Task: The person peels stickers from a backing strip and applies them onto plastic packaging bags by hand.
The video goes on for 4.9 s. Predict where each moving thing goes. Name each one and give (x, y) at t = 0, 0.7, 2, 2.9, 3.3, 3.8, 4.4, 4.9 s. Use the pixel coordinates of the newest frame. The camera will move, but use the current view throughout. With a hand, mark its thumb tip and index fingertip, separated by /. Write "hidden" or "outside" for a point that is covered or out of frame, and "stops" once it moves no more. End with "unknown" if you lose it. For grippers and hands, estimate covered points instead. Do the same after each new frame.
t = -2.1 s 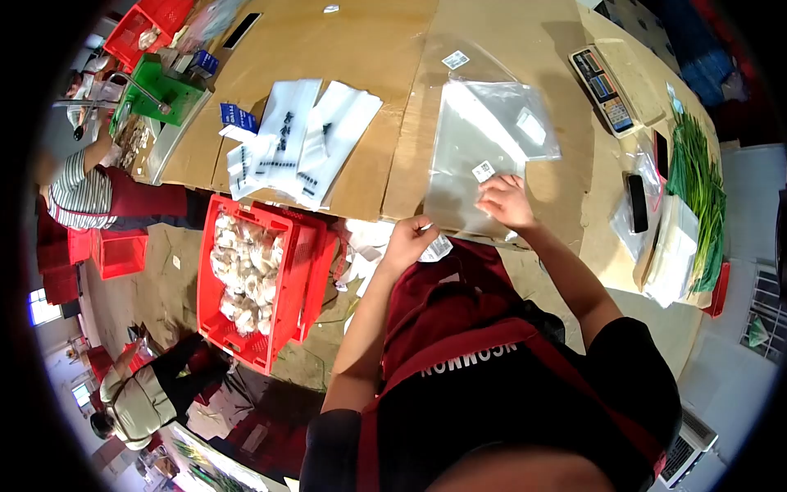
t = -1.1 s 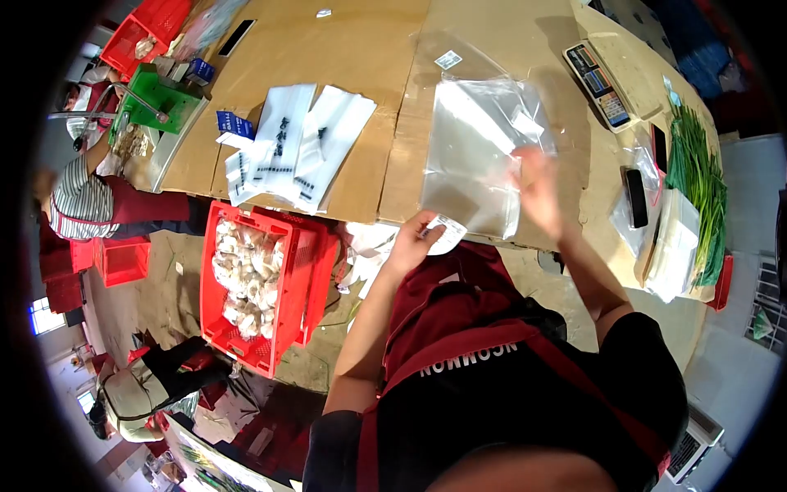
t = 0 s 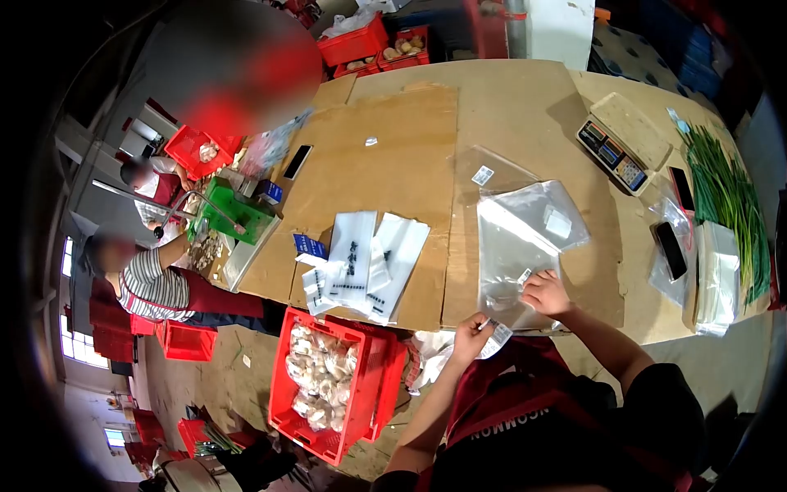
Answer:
clear plastic bag: (516, 268) (544, 215) (544, 215) hidden hidden hidden hidden hidden
clear plastic bag: hidden hidden hidden (516, 266) (516, 266) (534, 223) (541, 216) (541, 216)
small white printed sticker: (525, 277) (559, 227) hidden hidden hidden hidden hidden hidden
small white printed sticker: hidden hidden hidden (498, 317) (518, 271) hidden hidden hidden
right hand: (525, 300)/(528, 295) (516, 310)/(518, 309) (532, 277)/(537, 261) (507, 321)/(510, 319) (525, 276)/(534, 250) (562, 233)/(564, 226) (514, 292)/(521, 288) (525, 293)/(529, 290)

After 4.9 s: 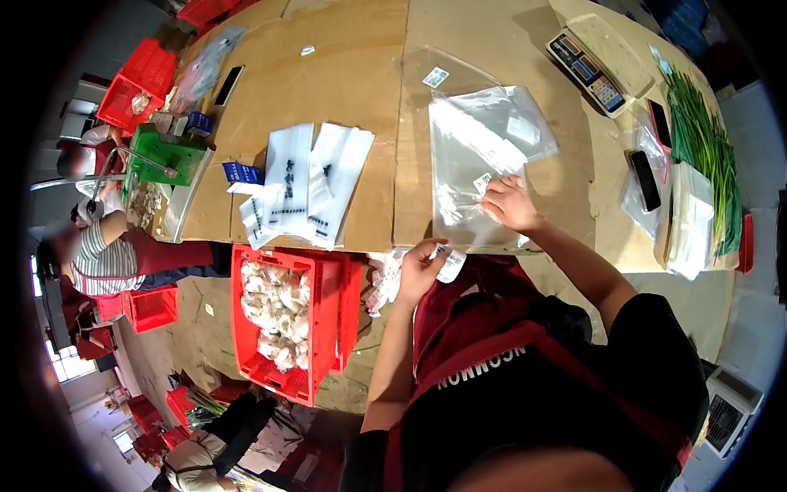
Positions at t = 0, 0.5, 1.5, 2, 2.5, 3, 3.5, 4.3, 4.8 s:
white sticker backing strip: (450, 264) (444, 275) (432, 259) (433, 271) (452, 258) (448, 262) stops
clear plastic bag: (475, 176) (476, 176) (496, 121) (496, 121) hidden hidden hidden hidden hidden
clear plastic bag: hidden hidden (468, 180) (477, 173) (503, 119) stops
small white printed sticker: hidden hidden (481, 182) (494, 160) (509, 134) hidden hidden hidden hidden
left hand: (442, 255)/(442, 257) (435, 265)/(440, 264) (431, 244)/(427, 249) (433, 255)/(428, 261) (452, 244)/(449, 243) (446, 251)/(445, 240) (438, 244)/(435, 247) (434, 251)/(432, 256) (439, 255)/(434, 255)
right hand: (488, 207)/(493, 204) (496, 187)/(501, 187) (489, 179)/(497, 168) (509, 178)/(495, 175) (472, 203)/(471, 197) (449, 246)/(454, 238) (449, 242)/(448, 240) (442, 247)/(440, 248) (446, 244)/(447, 245)

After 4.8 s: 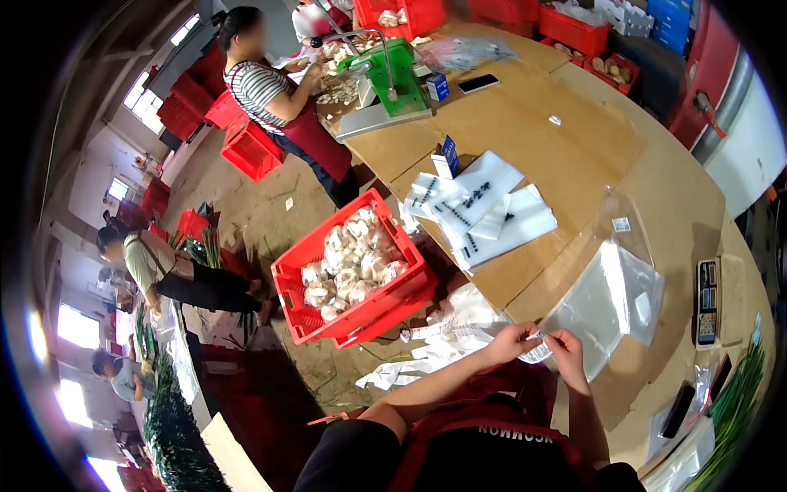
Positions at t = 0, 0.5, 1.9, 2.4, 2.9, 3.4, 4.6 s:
white sticker backing strip: (536, 352) (547, 351) (543, 358) (544, 352) (535, 356) (541, 361) (524, 372)
small white printed sticker: (539, 337) (552, 338) (595, 318) (590, 318) hidden hidden hidden
left hand: (540, 342)/(535, 340) (552, 346)/(544, 347) (550, 346)/(546, 347) (545, 344)/(538, 346) (543, 345)/(535, 347) (552, 348)/(538, 351) (533, 363)/(523, 364)
right hand: (549, 340)/(548, 341) (561, 342)/(560, 342) (596, 326)/(608, 320) (591, 343)/(592, 339) (593, 337)/(599, 327) (592, 340)/(599, 330) (590, 344)/(601, 331)

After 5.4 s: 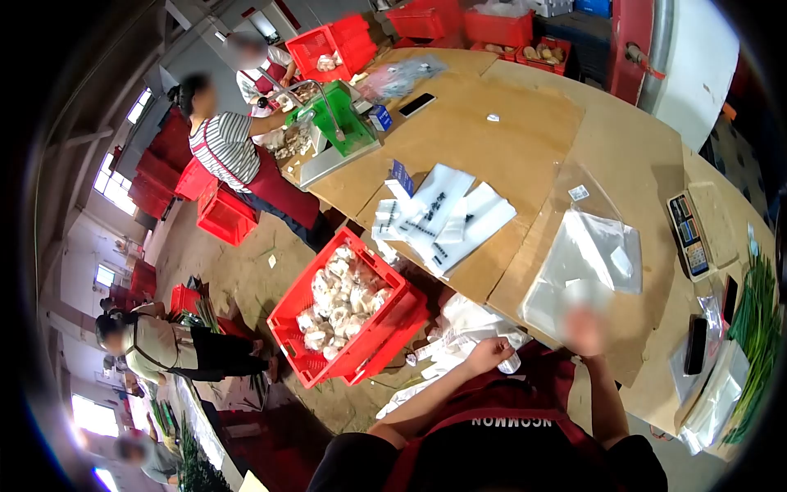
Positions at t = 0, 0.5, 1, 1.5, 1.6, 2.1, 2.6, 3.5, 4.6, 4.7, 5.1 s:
white sticker backing strip: (509, 360) (505, 367) (502, 368) (507, 366) (508, 365) (510, 363) (510, 363) (513, 354) (540, 335) (533, 340) (524, 341)
clear plastic bag: (563, 283) (566, 279) (568, 282) (568, 281) (568, 279) (569, 281) (563, 278) (610, 253) stops
small white printed sticker: hidden (572, 287) (576, 291) (574, 290) (575, 290) (574, 289) (572, 289) (625, 257) hidden hidden hidden
small white printed sticker: hidden hidden hidden hidden hidden hidden hidden hidden (564, 310) (574, 289) (578, 284)
left hand: (513, 350)/(505, 354) (508, 358)/(502, 360) (506, 358)/(501, 359) (513, 355)/(507, 355) (514, 355)/(507, 357) (515, 354)/(509, 356) (518, 354)/(511, 353) (517, 344)/(513, 343) (542, 329)/(540, 327) (539, 332)/(536, 333) (528, 332)/(530, 327)
right hand: (576, 324)/(575, 313) (579, 323)/(584, 310) (576, 330)/(577, 321) (572, 331)/(578, 325) (575, 328)/(579, 325) (574, 331)/(579, 319) (581, 328)/(586, 318) (658, 299)/(661, 291) (565, 309)/(570, 312) (575, 292)/(580, 292) (573, 312)/(581, 297)

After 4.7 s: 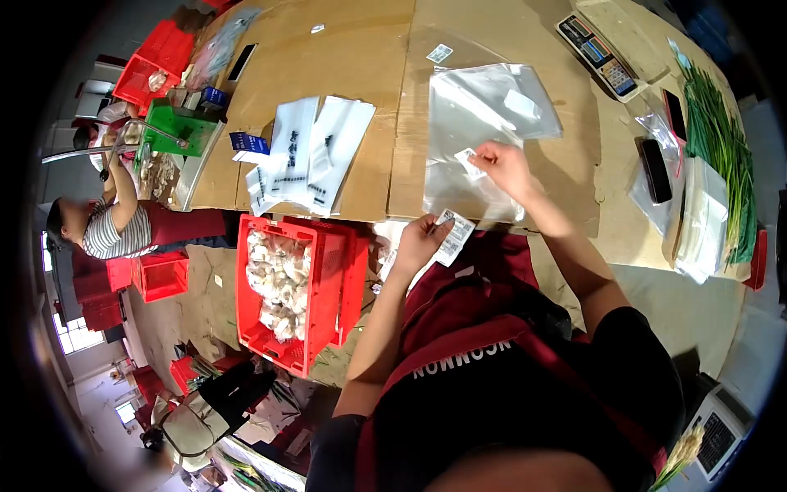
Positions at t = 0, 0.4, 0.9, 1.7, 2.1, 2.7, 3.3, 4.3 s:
white sticker backing strip: (451, 237) (442, 244) (433, 244) (430, 233) (439, 245) (441, 251) (436, 255) (437, 259)
clear plastic bag: (471, 153) (458, 151) (498, 96) (498, 96) (498, 96) (498, 96) (498, 96) hidden
clear plastic bag: hidden hidden (452, 159) (452, 159) (447, 158) (456, 155) (460, 157) (505, 97)
small white printed sticker: (470, 162) (470, 155) (516, 101) hidden hidden hidden hidden hidden
left hand: (453, 227)/(452, 227) (441, 232)/(441, 224) (430, 230)/(431, 224) (429, 221)/(431, 215) (441, 231)/(441, 227) (443, 238)/(441, 240) (438, 242)/(435, 243) (439, 245)/(434, 245)
right hand: (475, 163)/(482, 160) (483, 186)/(485, 165) (584, 100)/(582, 95) (481, 164)/(484, 145) (483, 194)/(484, 182) (492, 193)/(495, 183) (490, 206)/(492, 191) (571, 125)/(558, 119)

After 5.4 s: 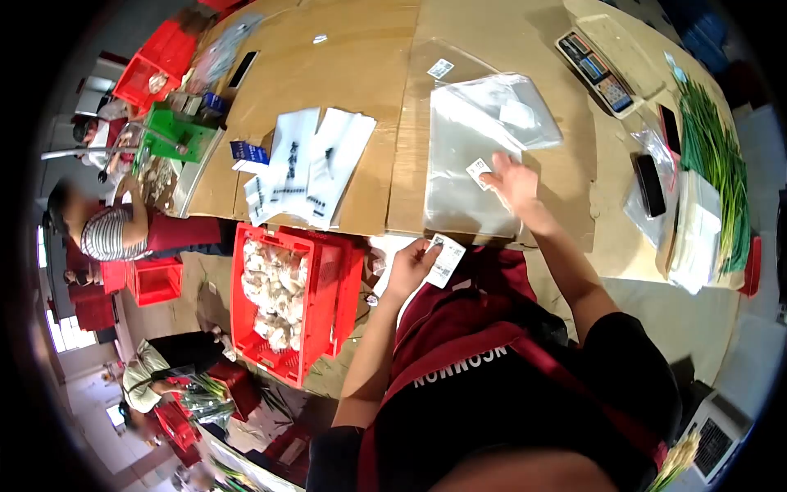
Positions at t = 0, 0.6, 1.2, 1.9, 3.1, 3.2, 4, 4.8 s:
clear plastic bag: (471, 167) (467, 164) (464, 166) (459, 166) (483, 124) (496, 114) stops
small white printed sticker: (480, 172) (475, 172) hidden hidden (517, 119) (519, 121) hidden hidden
small white printed sticker: hidden hidden hidden hidden hidden hidden (439, 244) (479, 174)
left hand: (441, 247)/(436, 258) (437, 254)/(433, 255) (432, 262)/(426, 267) (437, 262)/(435, 266) (432, 260)/(425, 270) (428, 256)/(425, 267) (443, 247)/(441, 243) (434, 253)/(435, 247)
right hand: (490, 174)/(500, 167) (481, 215)/(482, 194) (487, 199)/(484, 179) (487, 210)/(486, 189) (539, 140)/(535, 142) (570, 124)/(564, 125) (448, 259)/(450, 255) (485, 203)/(492, 196)

